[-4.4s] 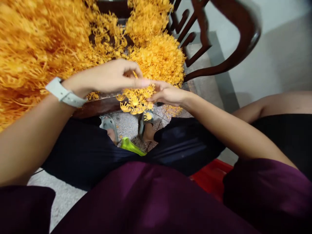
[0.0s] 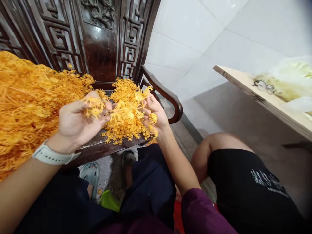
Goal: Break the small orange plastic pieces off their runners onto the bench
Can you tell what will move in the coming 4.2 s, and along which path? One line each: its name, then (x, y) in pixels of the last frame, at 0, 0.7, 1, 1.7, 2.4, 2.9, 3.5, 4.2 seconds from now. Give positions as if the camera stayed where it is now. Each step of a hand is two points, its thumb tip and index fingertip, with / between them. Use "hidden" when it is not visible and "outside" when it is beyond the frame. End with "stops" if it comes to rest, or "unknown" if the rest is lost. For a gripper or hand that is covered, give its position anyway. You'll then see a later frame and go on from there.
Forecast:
orange plastic runner with small flower pieces: (121, 109) (134, 112) (135, 106) (137, 107) (103, 94) (116, 97) (132, 115) (127, 133)
left hand: (97, 100)/(96, 104) (134, 121)/(132, 116) (132, 109)/(131, 107) (132, 108)/(126, 103) (104, 84)/(108, 91) (99, 95)/(113, 105) (134, 115)/(135, 111) (128, 119)/(120, 128)
right hand: (145, 95)/(146, 99) (131, 96)/(139, 106) (141, 99)/(145, 101) (146, 113)/(144, 105) (141, 98)/(142, 97) (134, 102)/(133, 106) (139, 113)/(139, 115) (134, 112)/(136, 116)

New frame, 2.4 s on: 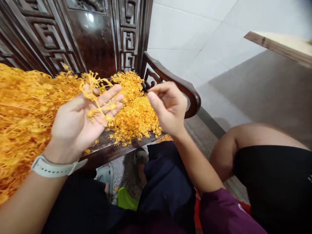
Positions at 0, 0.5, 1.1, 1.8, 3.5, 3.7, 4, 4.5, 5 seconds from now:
orange plastic runner with small flower pieces: (97, 99) (112, 102) (136, 124) (133, 143) (92, 138) (94, 136) (98, 149) (99, 146) (99, 143)
left hand: (97, 86)/(102, 95) (90, 102)/(112, 111) (138, 123)/(140, 118) (132, 125)/(124, 136) (90, 123)/(98, 130) (96, 131)/(94, 138) (106, 128)/(99, 139) (103, 127)/(101, 133) (107, 121)/(103, 129)
right hand: (145, 98)/(146, 96) (137, 106)/(135, 111) (145, 121)/(145, 123) (138, 117)/(141, 120) (126, 185)/(130, 182) (120, 195)/(122, 190) unknown

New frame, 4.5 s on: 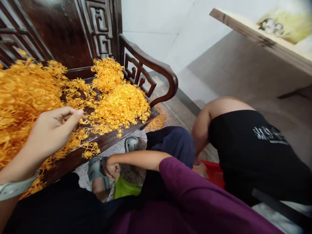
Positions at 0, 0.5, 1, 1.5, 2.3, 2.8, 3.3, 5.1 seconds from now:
orange plastic runner with small flower pieces: (82, 135) (81, 132) (84, 133) (78, 136) (83, 135) (85, 133) hidden (75, 82)
left hand: (83, 115)/(82, 122) (86, 108)/(83, 117) (90, 110)/(87, 119) (88, 111)/(85, 122) (91, 111)/(86, 122) (95, 110)/(90, 119) unknown
right hand: (105, 192)/(104, 191) (129, 90)/(129, 89) (124, 82)/(126, 78) (121, 102)/(123, 104) (124, 98)/(123, 101) (161, 64)/(163, 68) (149, 55)/(160, 54) (168, 151)/(166, 154)

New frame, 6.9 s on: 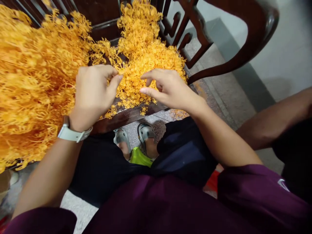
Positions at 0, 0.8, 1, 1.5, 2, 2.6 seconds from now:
orange plastic runner with small flower pieces: hidden (91, 80) (92, 80) (90, 81) (105, 71) (116, 77)
right hand: (141, 91)/(140, 82) (89, 45)/(108, 63) (93, 48)/(111, 65) (126, 16)/(139, 34) (125, 40)/(127, 54) (119, 42)/(130, 53)

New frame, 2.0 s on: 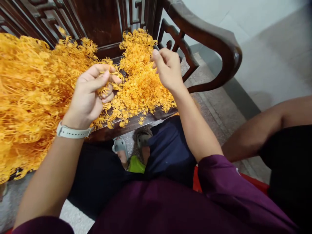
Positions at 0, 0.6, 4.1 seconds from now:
orange plastic runner with small flower pieces: (111, 91) (121, 97) (95, 96)
left hand: (115, 77)/(113, 73) (127, 81)/(120, 85) (89, 70)/(85, 75)
right hand: (128, 69)/(129, 76) (125, 75)/(132, 80) unknown

